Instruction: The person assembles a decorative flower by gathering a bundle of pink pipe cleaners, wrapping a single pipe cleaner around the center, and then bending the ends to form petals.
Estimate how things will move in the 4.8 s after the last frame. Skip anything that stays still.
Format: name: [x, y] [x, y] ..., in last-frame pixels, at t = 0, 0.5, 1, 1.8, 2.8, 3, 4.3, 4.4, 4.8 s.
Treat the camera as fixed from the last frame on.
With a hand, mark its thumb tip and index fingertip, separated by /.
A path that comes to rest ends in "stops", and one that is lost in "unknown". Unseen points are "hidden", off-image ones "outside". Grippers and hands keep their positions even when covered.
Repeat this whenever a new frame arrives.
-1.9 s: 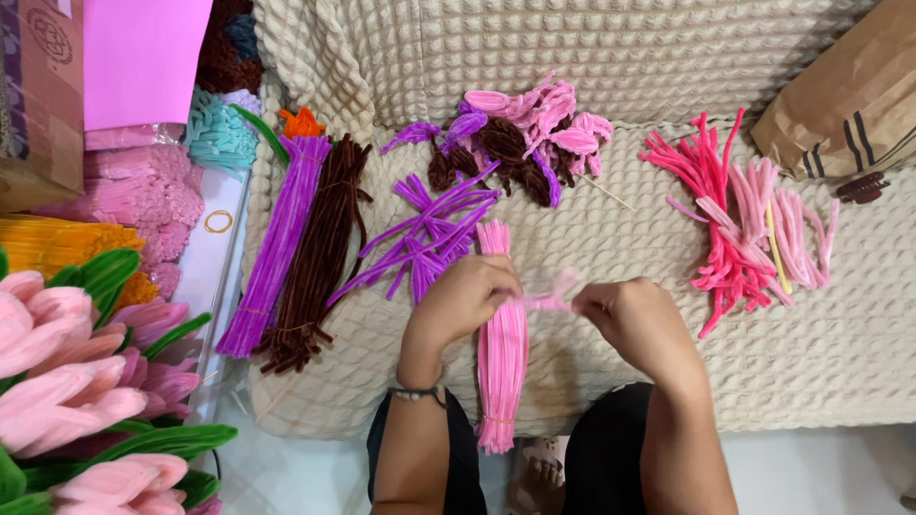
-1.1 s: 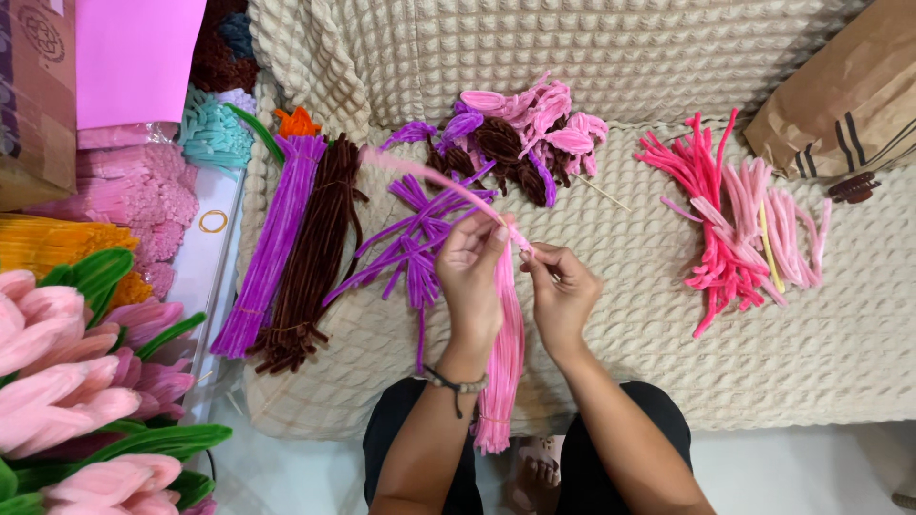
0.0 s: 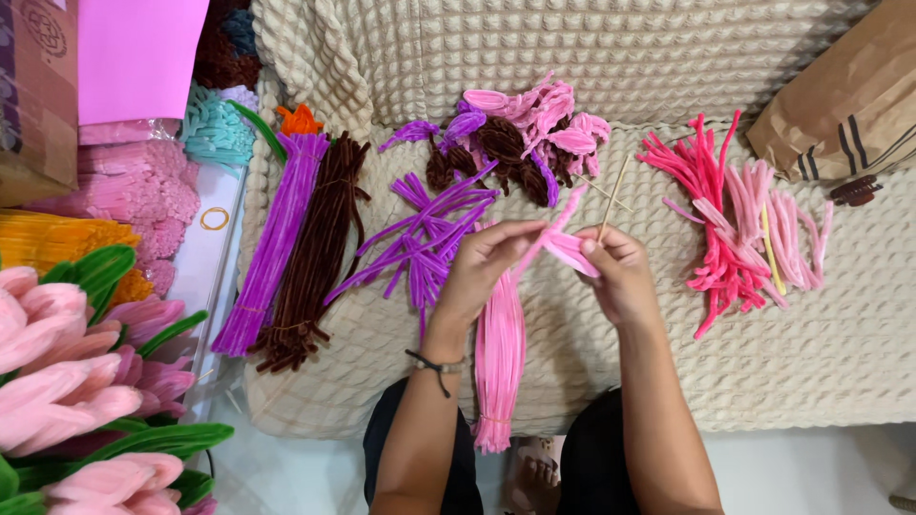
pink pipe cleaner flower piece: [555, 242] [430, 197] [393, 203] [471, 203] [509, 220] [492, 195] [505, 209] [464, 205] [518, 260]
thin wooden skewer: [611, 202] [560, 227] [508, 253] hidden hidden [574, 242] [529, 235] [526, 234] [535, 243]
left hand: [530, 241]/[543, 221] [419, 210]/[423, 195] [382, 221]/[386, 208] [465, 217]/[478, 209] [501, 244]/[503, 242] [502, 222]/[511, 213] [501, 237]/[504, 223] [485, 215]/[482, 192] [503, 274]/[494, 281]
right hand: [580, 240]/[574, 235] [579, 236]/[557, 223] [525, 274]/[497, 256] [544, 332]/[555, 356] [549, 300]/[540, 312] [571, 255]/[561, 283] [550, 291]/[550, 320] [541, 267]/[530, 289] [549, 299]/[556, 307]

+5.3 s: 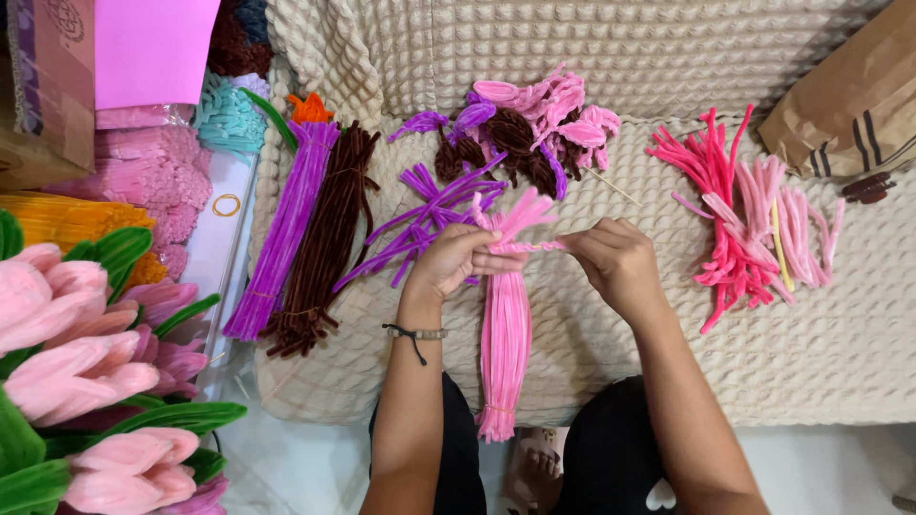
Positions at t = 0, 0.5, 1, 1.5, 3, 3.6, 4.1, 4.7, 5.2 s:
pink pipe cleaner flower piece: [518, 226] [533, 243] [505, 225] [533, 263] [531, 211] [540, 228] [538, 225] [537, 230] [533, 238]
thin wooden skewer: [555, 246] [571, 246] [591, 248] [608, 269] stops
left hand: [503, 233]/[505, 245] [522, 255]/[526, 271] [487, 238]/[492, 243] [512, 267]/[519, 255] [512, 219]/[511, 206] [537, 233]/[524, 211] [533, 229]/[525, 207] [536, 225]/[532, 206] [534, 240]/[537, 221]
right hand: [562, 244]/[559, 248] [583, 242]/[583, 244] [621, 257]/[621, 258] [545, 208]/[544, 243] [589, 204]/[580, 189] [553, 221]/[563, 196] [552, 226]/[558, 221] [544, 227]/[546, 214] [549, 222]/[567, 215]

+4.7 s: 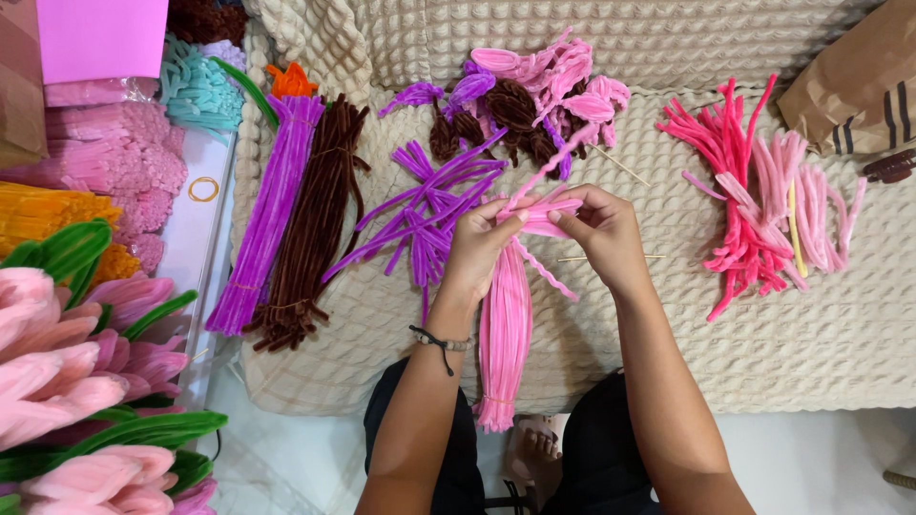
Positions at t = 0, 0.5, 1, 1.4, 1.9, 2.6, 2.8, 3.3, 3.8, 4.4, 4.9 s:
pink pipe cleaner flower piece: [535, 216] [531, 224] [536, 222] [533, 212] [534, 225] [530, 211] [533, 222] [533, 230] [532, 235] [530, 231] [528, 219]
left hand: [534, 211]/[529, 189] [531, 226]/[535, 205] [533, 219]/[534, 207] [521, 214]/[520, 204] [531, 220]/[533, 211] [524, 214]/[515, 196] [528, 224]/[520, 202] [528, 224]/[532, 213] [523, 233]/[528, 218] [528, 220]/[527, 199] [513, 209]/[514, 189]
right hand: [542, 213]/[545, 199] [547, 206]/[567, 199] [562, 197]/[562, 207] [546, 205]/[562, 208] [553, 205]/[561, 204] [548, 209]/[553, 205] [544, 212]/[549, 210] [547, 222]/[550, 204] [558, 222]/[564, 227] [565, 220]/[563, 230] [557, 204]/[554, 211]

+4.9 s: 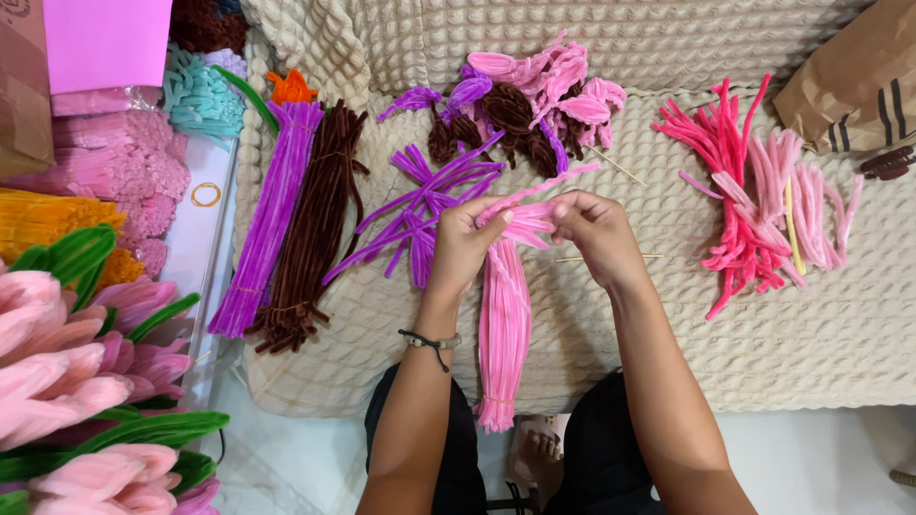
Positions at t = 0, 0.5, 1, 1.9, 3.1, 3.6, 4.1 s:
pink pipe cleaner flower piece: [525, 220] [531, 225] [532, 216] [521, 200] [542, 220] [538, 206] [545, 216]
left hand: [510, 210]/[512, 191] [522, 220]/[524, 200] [529, 214]/[525, 194] [511, 204]/[505, 188] [525, 219]/[528, 240] [536, 226]/[526, 209] [535, 229]/[534, 222]
right hand: [554, 205]/[552, 211] [553, 215]/[554, 206] [547, 207]/[548, 207] [547, 215]/[548, 203] [548, 204]/[547, 234] [552, 199]/[539, 214] [552, 196]/[541, 211]

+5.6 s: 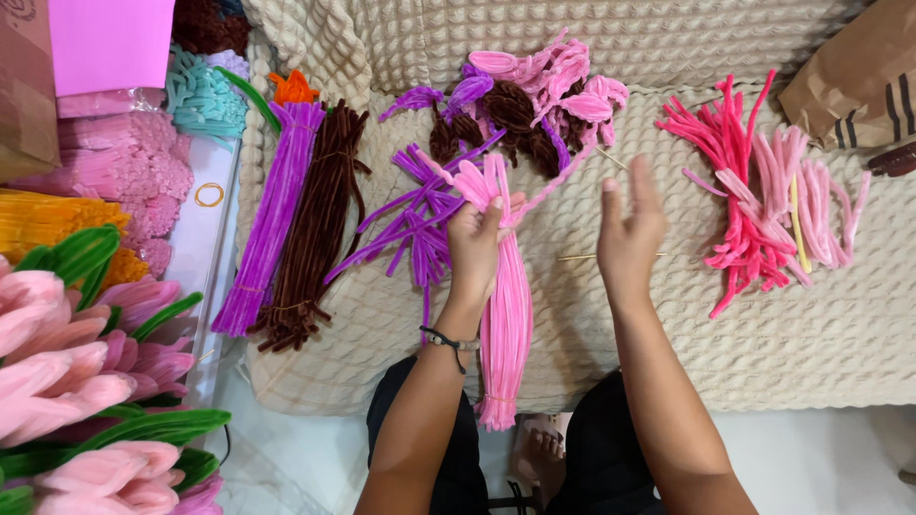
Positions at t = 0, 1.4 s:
pink pipe cleaner flower piece: [491, 192] [533, 230]
left hand: [500, 200]/[507, 190] [546, 226]/[548, 247]
right hand: [608, 183]/[634, 157] [533, 220]/[541, 253]

